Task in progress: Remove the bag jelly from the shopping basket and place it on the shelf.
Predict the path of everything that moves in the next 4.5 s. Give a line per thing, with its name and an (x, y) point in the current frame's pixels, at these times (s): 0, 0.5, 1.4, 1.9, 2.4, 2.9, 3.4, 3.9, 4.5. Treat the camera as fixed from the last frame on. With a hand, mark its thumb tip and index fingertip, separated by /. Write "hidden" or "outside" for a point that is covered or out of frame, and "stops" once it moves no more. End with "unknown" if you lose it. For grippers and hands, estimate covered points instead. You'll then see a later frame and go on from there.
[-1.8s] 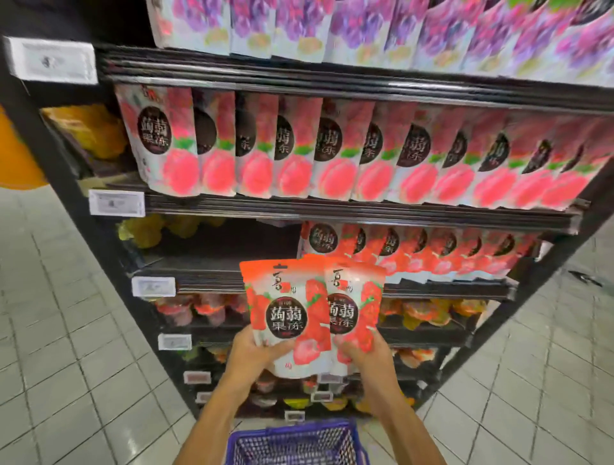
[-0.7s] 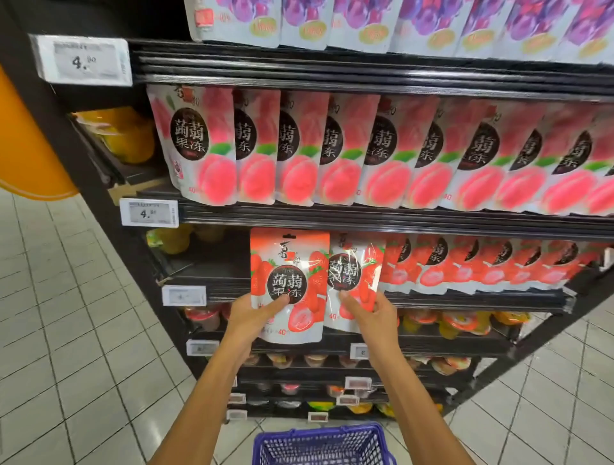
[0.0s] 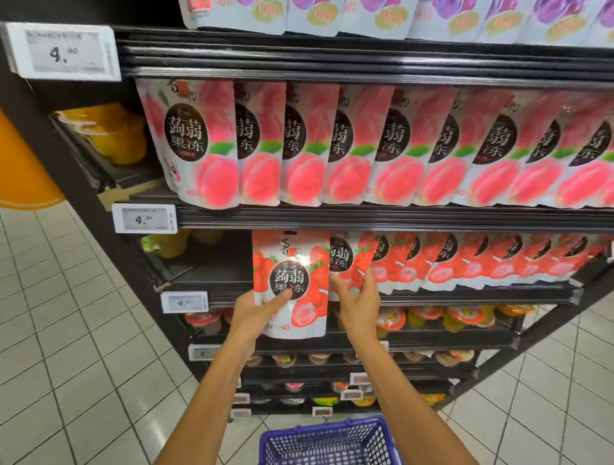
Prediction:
red strawberry jelly pouch: (291, 283) (292, 286) (294, 280) (284, 258) (294, 259) (295, 259) (287, 257) stops
red strawberry jelly pouch: (349, 264) (349, 261) (340, 256) (340, 256) (340, 256) (340, 256) (335, 257) stops
left hand: (290, 293)/(283, 291) (290, 298)/(285, 293) (283, 280)/(273, 272) (288, 283)/(271, 256) (289, 286)/(284, 264) (311, 281)/(272, 249) (305, 279)/(264, 254) (326, 294)/(322, 277) (324, 328)/(327, 291)
right hand: (332, 274)/(350, 259) (331, 287)/(348, 270) (301, 294)/(305, 279) (303, 277)/(300, 252) (316, 277)/(317, 268) (325, 279)/(319, 266) (333, 276)/(341, 263) (343, 274)/(343, 264) (385, 278)/(386, 276)

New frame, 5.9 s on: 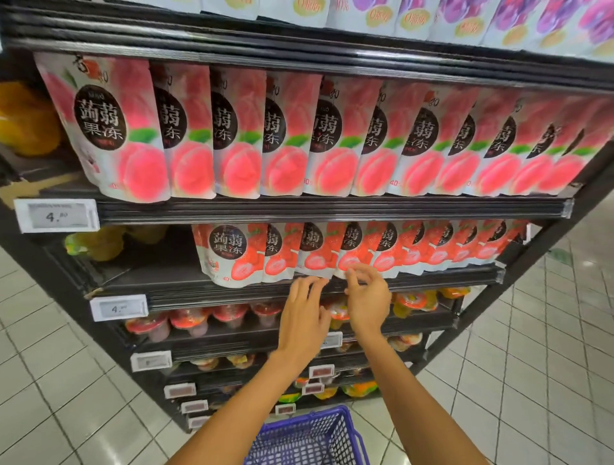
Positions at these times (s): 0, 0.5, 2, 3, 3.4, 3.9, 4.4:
left hand: (321, 305)/(326, 277) (341, 306)/(349, 284) (424, 289)/(429, 262) (440, 286)/(446, 255) (483, 242)/(491, 222) (510, 177)/(528, 158) (485, 190)/(499, 174)
right hand: (353, 267)/(355, 268) (368, 264)/(367, 266) (455, 256)/(454, 257) (486, 259)/(482, 258) (525, 235)/(531, 233) (538, 168)/(537, 168) (554, 166)/(566, 158)

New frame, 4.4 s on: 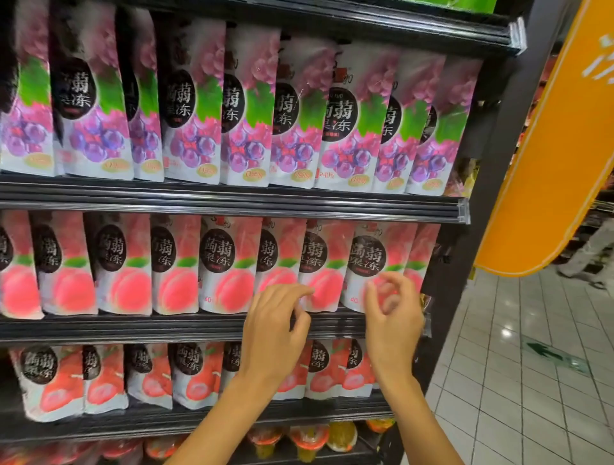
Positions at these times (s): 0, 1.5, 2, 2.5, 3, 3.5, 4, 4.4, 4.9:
left hand: (298, 307)/(311, 289) (168, 343)/(192, 324) (148, 355)/(165, 331) (161, 334)/(181, 320) (178, 336)/(195, 321) (138, 335)/(159, 318) (117, 336)/(139, 318) (100, 345)/(119, 325) (64, 348)/(80, 324)
right hand: (368, 281)/(378, 273) (244, 285)/(248, 285) (247, 279)/(252, 278) (263, 277)/(281, 277) (263, 275)/(275, 275) (200, 286)/(195, 290) (157, 287)/(164, 279) (177, 283)/(181, 280) (82, 289)/(95, 283)

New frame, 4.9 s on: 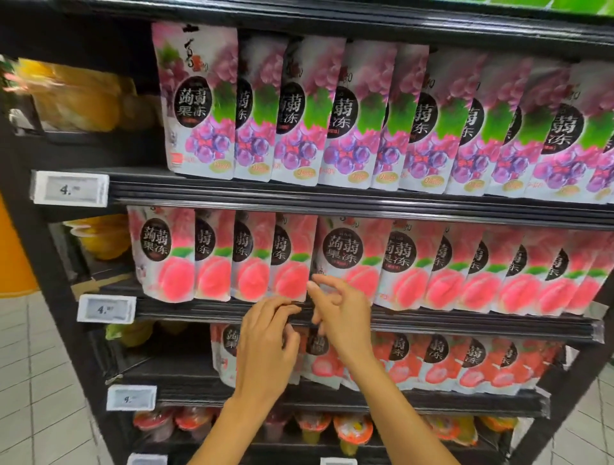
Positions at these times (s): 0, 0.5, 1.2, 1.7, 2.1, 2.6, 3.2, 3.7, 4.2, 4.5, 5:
purple grape jelly pouch: (198, 101) (198, 101) (198, 101) (198, 101) (198, 101) (198, 101) (198, 101) (223, 116) (205, 116) (200, 121) (200, 121)
left hand: (288, 329)/(298, 310) (242, 335)/(249, 310) (221, 329)/(232, 313) (209, 328)/(209, 321) (197, 335)/(205, 320) (165, 339)/(175, 318) (157, 309)/(167, 295) (191, 118)/(160, 116) (197, 115)/(154, 71) (243, 128)/(248, 97) (271, 167)/(285, 138)
right hand: (310, 280)/(310, 276) (303, 277)/(302, 273) (263, 273)/(270, 270) (273, 275)/(283, 268) (246, 277)/(250, 277) (173, 271)/(187, 277) (204, 260)/(203, 264) (225, 137)/(232, 146) (247, 141)/(277, 113) (263, 155)/(272, 126) (302, 164)/(312, 150)

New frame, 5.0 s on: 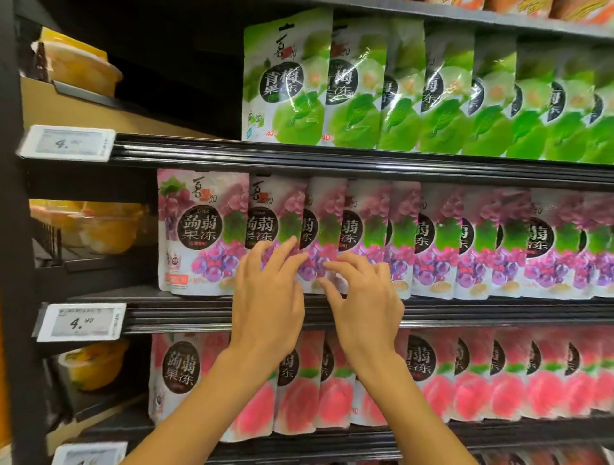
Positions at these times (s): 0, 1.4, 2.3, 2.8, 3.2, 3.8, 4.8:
left hand: (291, 284)/(302, 255) (413, 308)/(417, 296) (400, 319)/(409, 296) (399, 312)/(400, 293) stops
right hand: (319, 278)/(327, 265) (455, 287)/(450, 271) (528, 269)/(530, 267) (542, 268)/(548, 270) (563, 266)/(572, 264) (583, 272)/(589, 276) outside

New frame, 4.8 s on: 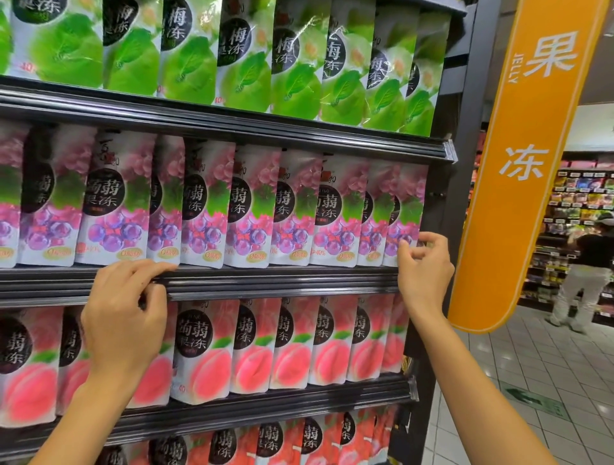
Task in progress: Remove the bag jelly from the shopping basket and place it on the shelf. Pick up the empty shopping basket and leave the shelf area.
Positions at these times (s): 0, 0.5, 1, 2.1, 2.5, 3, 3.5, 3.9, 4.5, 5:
left hand: (147, 280)/(166, 264) (139, 290)/(160, 266) outside outside outside unknown
right hand: (404, 240)/(419, 236) (396, 264)/(403, 248) outside outside outside outside outside unknown

